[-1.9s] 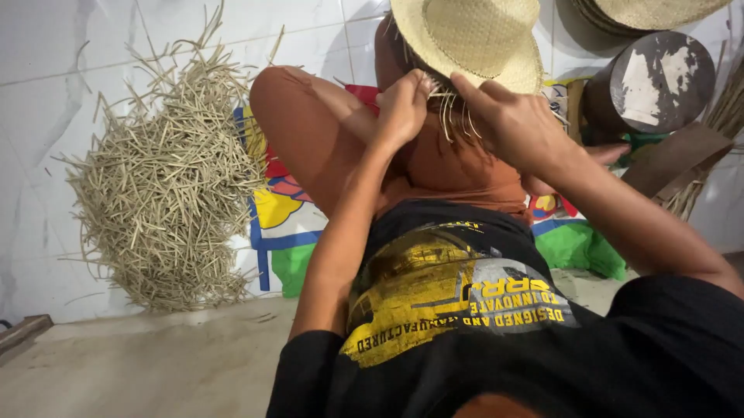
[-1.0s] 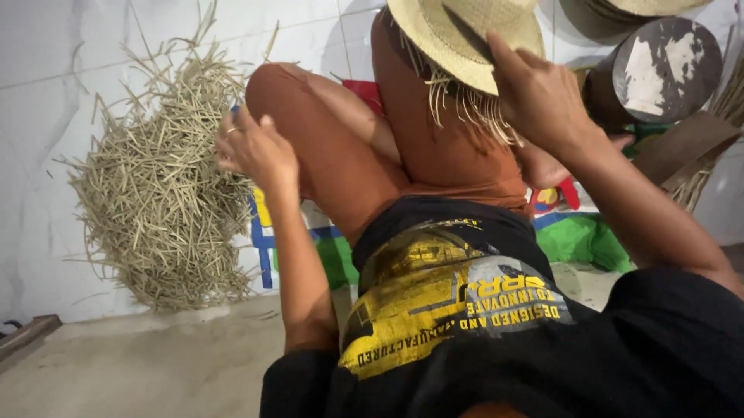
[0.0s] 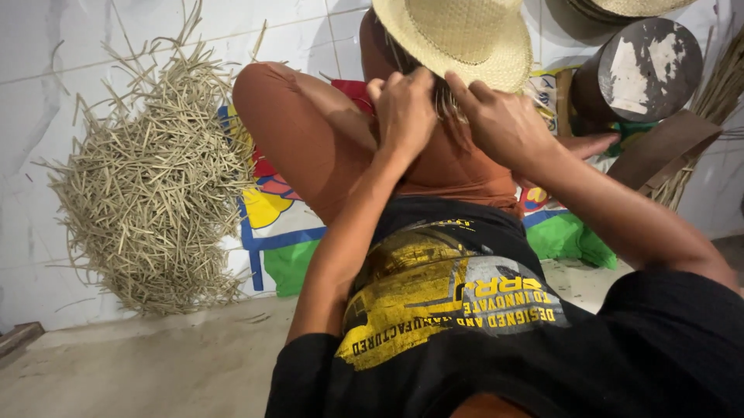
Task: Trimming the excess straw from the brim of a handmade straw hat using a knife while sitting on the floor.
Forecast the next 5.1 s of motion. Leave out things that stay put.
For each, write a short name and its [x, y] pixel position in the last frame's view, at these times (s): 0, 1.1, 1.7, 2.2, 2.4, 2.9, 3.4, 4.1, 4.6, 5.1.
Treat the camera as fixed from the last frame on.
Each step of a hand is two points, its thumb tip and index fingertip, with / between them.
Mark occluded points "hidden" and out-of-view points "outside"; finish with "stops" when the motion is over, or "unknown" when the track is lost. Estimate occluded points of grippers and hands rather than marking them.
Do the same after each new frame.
dark-bladed knife: [448, 84] [450, 78] [438, 79] [455, 45] [465, 73] [454, 86] [427, 83] [484, 75] [444, 78] [436, 85]
left hand: [419, 88]/[430, 89] [420, 75]/[414, 82] [408, 85]/[413, 82] [257, 116]/[259, 100] [266, 110]/[248, 98] [426, 91]/[427, 91] [401, 92]/[404, 82] [270, 111]/[252, 102] [416, 79]/[411, 86] [403, 83]/[408, 82]
right hand: [478, 117]/[456, 69] [481, 107]/[460, 62] [466, 115]/[445, 68] [469, 75]/[465, 25] [492, 105]/[477, 57] [489, 117]/[465, 73] [462, 126]/[433, 64] [483, 99]/[492, 84] [474, 108]/[452, 61] [466, 112]/[446, 67]

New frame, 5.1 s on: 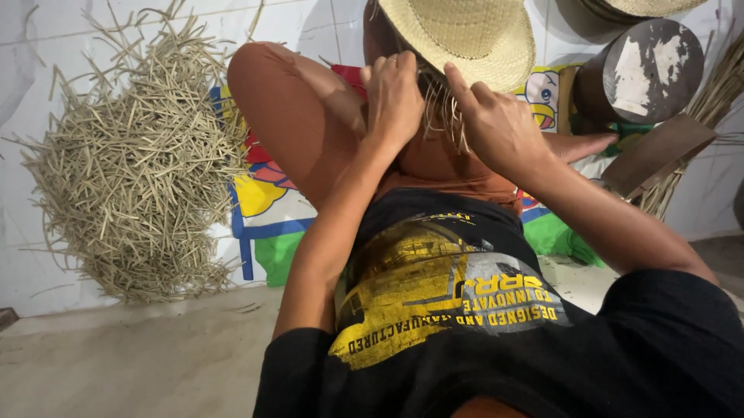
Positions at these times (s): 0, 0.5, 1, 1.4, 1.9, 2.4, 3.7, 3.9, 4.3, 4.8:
woven straw hat: [458, 30] [440, 31] [444, 26] [446, 23] [450, 26] [450, 28] [455, 22] [452, 23] [455, 24] [459, 26]
dark-bladed knife: [444, 79] [440, 40] [478, 75] [459, 66] [430, 67] [426, 64] [433, 54] [430, 52] [425, 51] [443, 50]
left hand: [408, 75]/[414, 74] [362, 95]/[369, 75] [332, 60]/[305, 66] [396, 52]/[387, 61] [371, 23]/[389, 30] [393, 54]/[395, 52] [400, 71]/[405, 64] [405, 61]/[406, 67] [395, 72]/[402, 69] [240, 102]/[238, 89]
right hand: [473, 109]/[455, 61] [460, 72]/[450, 23] [484, 93]/[493, 93] [483, 108]/[470, 54] [447, 101]/[437, 51] [449, 99]/[434, 48] [461, 86]/[448, 35] [459, 87]/[448, 33] [433, 87]/[434, 28] [475, 81]/[457, 37]

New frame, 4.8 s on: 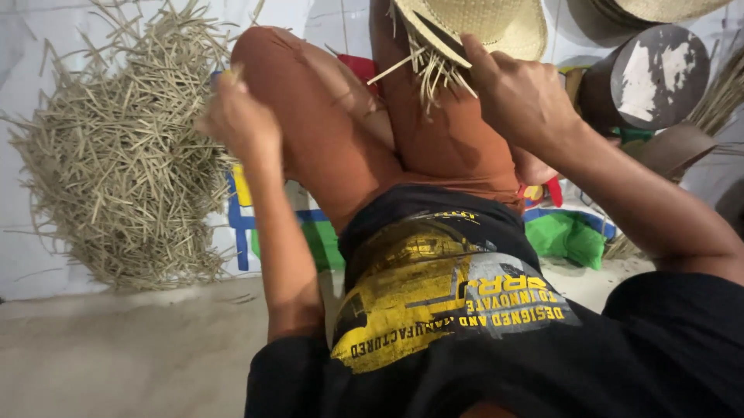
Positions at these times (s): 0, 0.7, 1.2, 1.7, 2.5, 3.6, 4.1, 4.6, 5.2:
woven straw hat: [474, 21] [480, 21] [481, 21] [483, 16] outside [494, 7] outside outside outside
dark-bladed knife: [456, 44] [458, 59] [461, 60] [448, 51] [478, 38] [461, 70] [482, 36] [495, 10] [480, 40]
left hand: [242, 87]/[241, 74] [444, 66]/[424, 54] [433, 57]/[431, 66] [423, 68]/[439, 46] [456, 67]/[441, 56] [437, 64]/[440, 65] [350, 84]/[347, 70] [459, 54]/[456, 51] [445, 30]/[452, 38]
right hand: [486, 78]/[471, 31] [481, 87]/[473, 46] [491, 89]/[480, 43] [457, 85]/[455, 32] [472, 64]/[473, 35] [481, 97]/[477, 50] [483, 58]/[484, 44] [483, 36]/[477, 18] [499, 45]/[478, 24]

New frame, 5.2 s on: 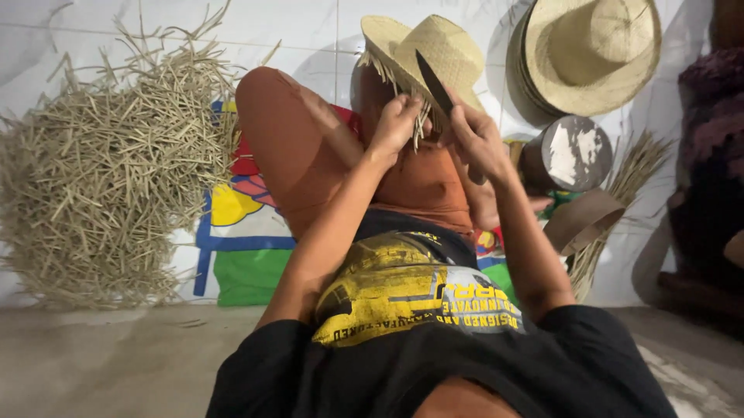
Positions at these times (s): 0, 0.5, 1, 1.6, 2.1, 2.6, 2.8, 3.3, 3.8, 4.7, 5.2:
woven straw hat: [430, 60] [429, 55] [429, 58] [431, 55] [432, 64] [431, 63] [430, 63] [433, 78] [435, 59] [421, 52] [421, 53]
dark-bladed knife: [445, 104] [442, 116] [438, 109] [434, 110] [435, 117] [432, 117] [432, 123] [425, 129] [437, 108] [436, 107] [431, 103]
left hand: [418, 98]/[423, 106] [423, 92]/[427, 101] [420, 95]/[421, 82] [424, 100]/[428, 98] [419, 89]/[422, 89] [414, 91]/[427, 89] [414, 97]/[414, 96] [382, 63]/[384, 49] [342, 93]/[352, 88] [416, 82]/[422, 83] [417, 79]/[419, 70]
right hand: [459, 109]/[444, 94] [447, 119]/[450, 92] [448, 114]/[440, 90] [442, 115]/[435, 90] [442, 119]/[435, 95] [437, 119]/[427, 95] [435, 122]/[425, 98] [429, 132]/[419, 113] [446, 96]/[429, 98] [442, 101]/[429, 84] [438, 101]/[430, 81]

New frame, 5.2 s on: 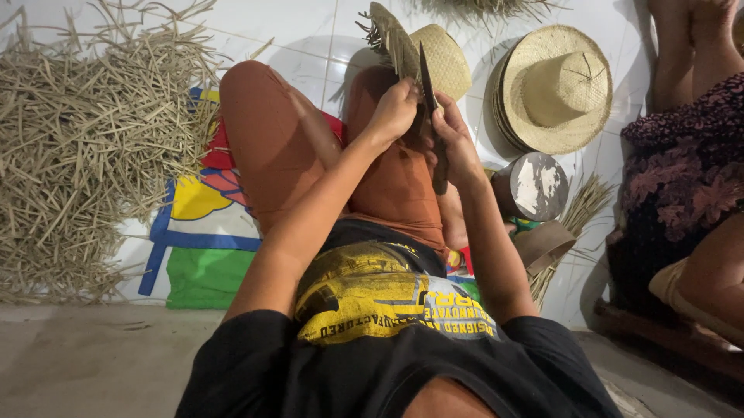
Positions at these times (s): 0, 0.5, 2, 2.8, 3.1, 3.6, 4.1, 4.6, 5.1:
woven straw hat: [428, 63] [428, 63] [444, 79] [420, 58] [419, 58] [420, 58] [420, 61] [421, 64] [433, 63]
dark-bladed knife: [432, 111] [430, 113] [441, 134] [440, 115] [433, 117] [426, 112] [428, 118] [428, 118] [436, 125]
left hand: [421, 87]/[420, 79] [412, 91]/[416, 94] [285, 85]/[292, 93] [403, 87]/[413, 77] [402, 88]/[414, 91] [405, 86]/[413, 83] [402, 76]/[408, 87] [403, 83]/[414, 84] [266, 54]/[263, 22]
right hand: [440, 110]/[433, 91] [436, 119]/[430, 96] [446, 125]/[436, 130] [444, 111]/[430, 94] [438, 111]/[422, 95] [431, 112]/[421, 91] [433, 119]/[424, 98] [433, 111]/[423, 96] [442, 120]/[428, 102]

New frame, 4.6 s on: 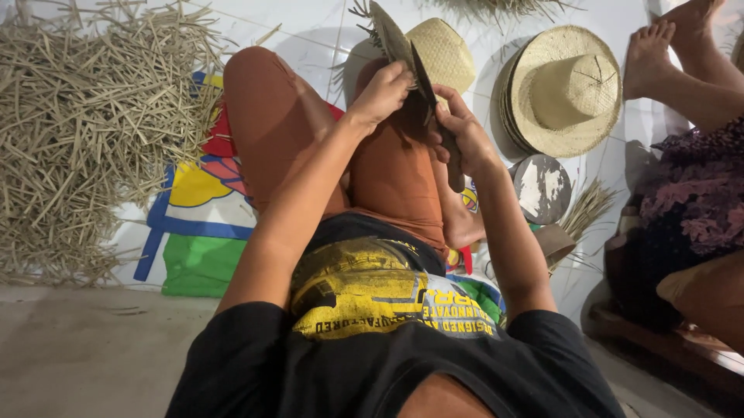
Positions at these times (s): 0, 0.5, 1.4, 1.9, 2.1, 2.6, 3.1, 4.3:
dark-bladed knife: [434, 111] [441, 120] [444, 98] [440, 105] [437, 104] [435, 110] [432, 107] [430, 129]
left hand: [409, 75]/[420, 76] [269, 38]/[267, 5] [421, 78]/[428, 81] [414, 79]/[424, 76] [414, 78]/[425, 79] [413, 74]/[415, 84] [409, 68]/[419, 73] [389, 87]/[384, 98]
right hand: [439, 104]/[429, 89] [447, 115]/[434, 95] [456, 85]/[436, 77] [446, 103]/[432, 84] [444, 103]/[431, 83] [439, 110]/[429, 89] [437, 103]/[426, 84] [428, 115]/[413, 100]

